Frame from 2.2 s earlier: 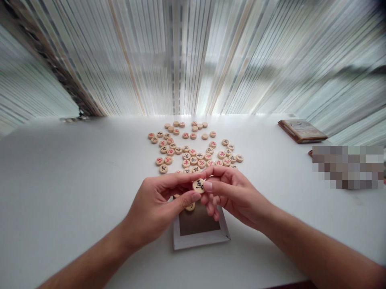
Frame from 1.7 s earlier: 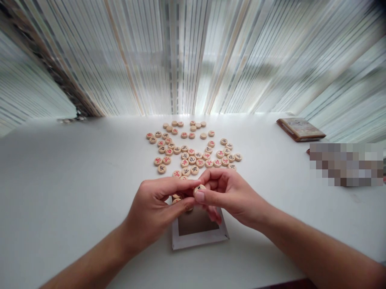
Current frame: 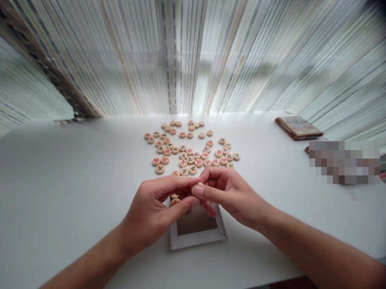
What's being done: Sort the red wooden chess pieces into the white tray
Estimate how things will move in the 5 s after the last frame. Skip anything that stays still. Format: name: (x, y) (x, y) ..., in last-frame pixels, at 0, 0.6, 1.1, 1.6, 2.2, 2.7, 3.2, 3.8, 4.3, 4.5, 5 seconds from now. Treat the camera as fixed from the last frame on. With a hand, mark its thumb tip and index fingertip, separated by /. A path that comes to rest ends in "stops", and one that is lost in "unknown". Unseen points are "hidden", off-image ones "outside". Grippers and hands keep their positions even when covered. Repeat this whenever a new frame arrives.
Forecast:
round wooden chess piece with black horse character: (198, 189) (193, 181) (194, 181) (193, 180) (192, 180) (192, 179) (194, 181) (194, 184) (194, 186) (195, 186) (197, 190)
left hand: (197, 199)/(203, 180) (192, 186)/(194, 178) (186, 186)/(190, 180) (191, 187)/(192, 174) (190, 181)/(195, 174) (193, 187)/(194, 170) (194, 188)/(195, 170) (196, 191)/(199, 174) (196, 193)/(199, 175) (196, 194)/(198, 176) (196, 197)/(204, 183)
right hand: (192, 199)/(200, 194) (189, 194)/(190, 188) (196, 186)/(190, 180) (194, 185)/(187, 171) (192, 189)/(188, 177) (195, 179)/(195, 191) (193, 180)/(199, 193) (198, 178)/(200, 197) (194, 187)/(201, 199) (191, 193)/(201, 201) (188, 200)/(203, 204)

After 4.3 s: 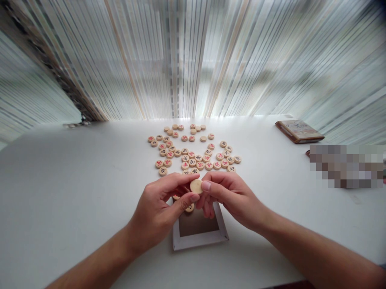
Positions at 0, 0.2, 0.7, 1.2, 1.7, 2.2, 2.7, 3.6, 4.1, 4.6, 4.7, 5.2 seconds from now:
round wooden chess piece with black horse character: (196, 187) (197, 187) (199, 191) (199, 195) (199, 190) (195, 186) (194, 192) (190, 207) stops
left hand: (198, 194)/(200, 177) (198, 196)/(200, 178) (198, 198)/(206, 184) (198, 202)/(208, 190) (197, 198)/(204, 184) (195, 188)/(201, 195) (194, 185)/(193, 203) (174, 169)/(183, 181) (174, 169)/(182, 182) (174, 169)/(182, 182) (174, 169)/(182, 182) (164, 162)/(173, 172)
right hand: (197, 188)/(203, 201) (193, 194)/(203, 202) (190, 201)/(205, 205) (192, 195)/(205, 211) (192, 205)/(202, 207) (193, 197)/(195, 187) (194, 198)/(190, 190) (190, 212)/(195, 211) (190, 211)/(194, 215) (189, 210)/(195, 215) (188, 210)/(195, 214) (210, 165)/(212, 176)

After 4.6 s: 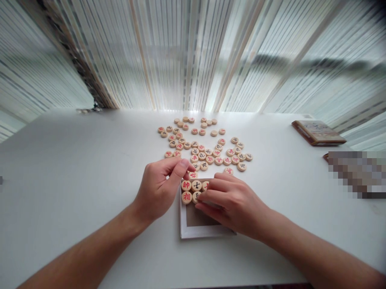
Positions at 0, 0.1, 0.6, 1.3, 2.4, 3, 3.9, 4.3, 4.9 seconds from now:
left hand: (187, 159)/(193, 173) (186, 160)/(193, 173) (177, 151)/(184, 163) (178, 153)/(180, 162) (184, 159)/(183, 160) (184, 162)/(185, 160) (171, 150)/(171, 150) (171, 150)/(173, 150) (162, 144)/(164, 143)
right hand: (198, 201)/(203, 206) (197, 201)/(203, 206) (223, 158)/(224, 169) (247, 138)/(240, 147) (238, 142)/(231, 154) (240, 139)/(232, 146) (238, 142)/(232, 145) (232, 142)/(228, 143) (219, 133)/(221, 133)

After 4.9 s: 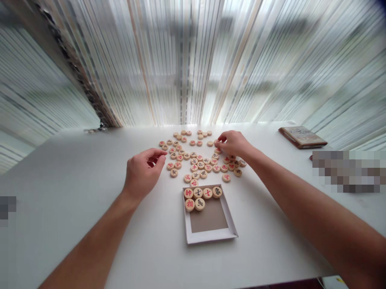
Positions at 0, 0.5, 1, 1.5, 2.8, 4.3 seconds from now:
round wooden chess piece with red horse character: (218, 143) (214, 148) (205, 187) (208, 181) (190, 166) (212, 187)
left hand: (165, 157)/(167, 156) (182, 165)/(184, 166) (209, 185)/(209, 184) (211, 190)/(206, 185) (189, 167)/(187, 163) (208, 190)/(214, 186)
right hand: (215, 143)/(217, 143) (211, 152)/(213, 151) (207, 193)/(198, 186) (208, 188)/(201, 180) (256, 143)/(247, 152) (206, 193)/(209, 192)

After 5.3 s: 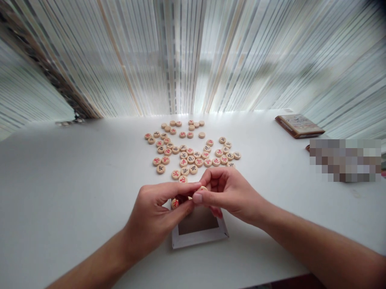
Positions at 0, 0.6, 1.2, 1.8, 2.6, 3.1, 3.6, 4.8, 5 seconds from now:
left hand: (196, 201)/(202, 187) (196, 202)/(204, 188) (198, 200)/(201, 183) (197, 201)/(202, 185) (200, 206)/(210, 191) (197, 203)/(204, 187) (197, 201)/(202, 185) stops
right hand: (191, 208)/(202, 194) (195, 210)/(204, 198) (200, 197)/(201, 195) (200, 205)/(202, 197) (196, 206)/(207, 201) (199, 207)/(203, 200) (200, 201)/(201, 195) (195, 215)/(196, 189) (193, 215)/(197, 189)

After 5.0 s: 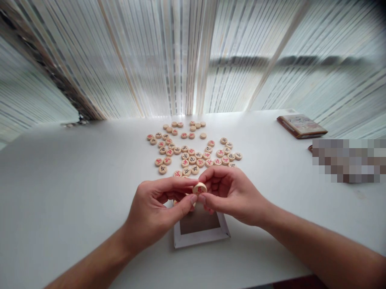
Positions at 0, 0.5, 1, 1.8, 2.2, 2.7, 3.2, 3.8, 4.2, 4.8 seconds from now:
left hand: (197, 198)/(201, 184) (194, 200)/(206, 185) (197, 189)/(199, 183) (195, 192)/(198, 182) (193, 189)/(196, 182) (197, 192)/(196, 180) (200, 193)/(199, 178) (199, 196)/(199, 179) (198, 196)/(201, 177) (197, 194)/(207, 176)
right hand: (195, 214)/(198, 189) (194, 215)/(200, 193) (198, 211)/(192, 191) (196, 200)/(193, 184) (196, 197)/(194, 187) (198, 189)/(195, 180) (200, 186)/(195, 182) (199, 196)/(196, 185) (197, 200)/(195, 182) (199, 197)/(201, 186)

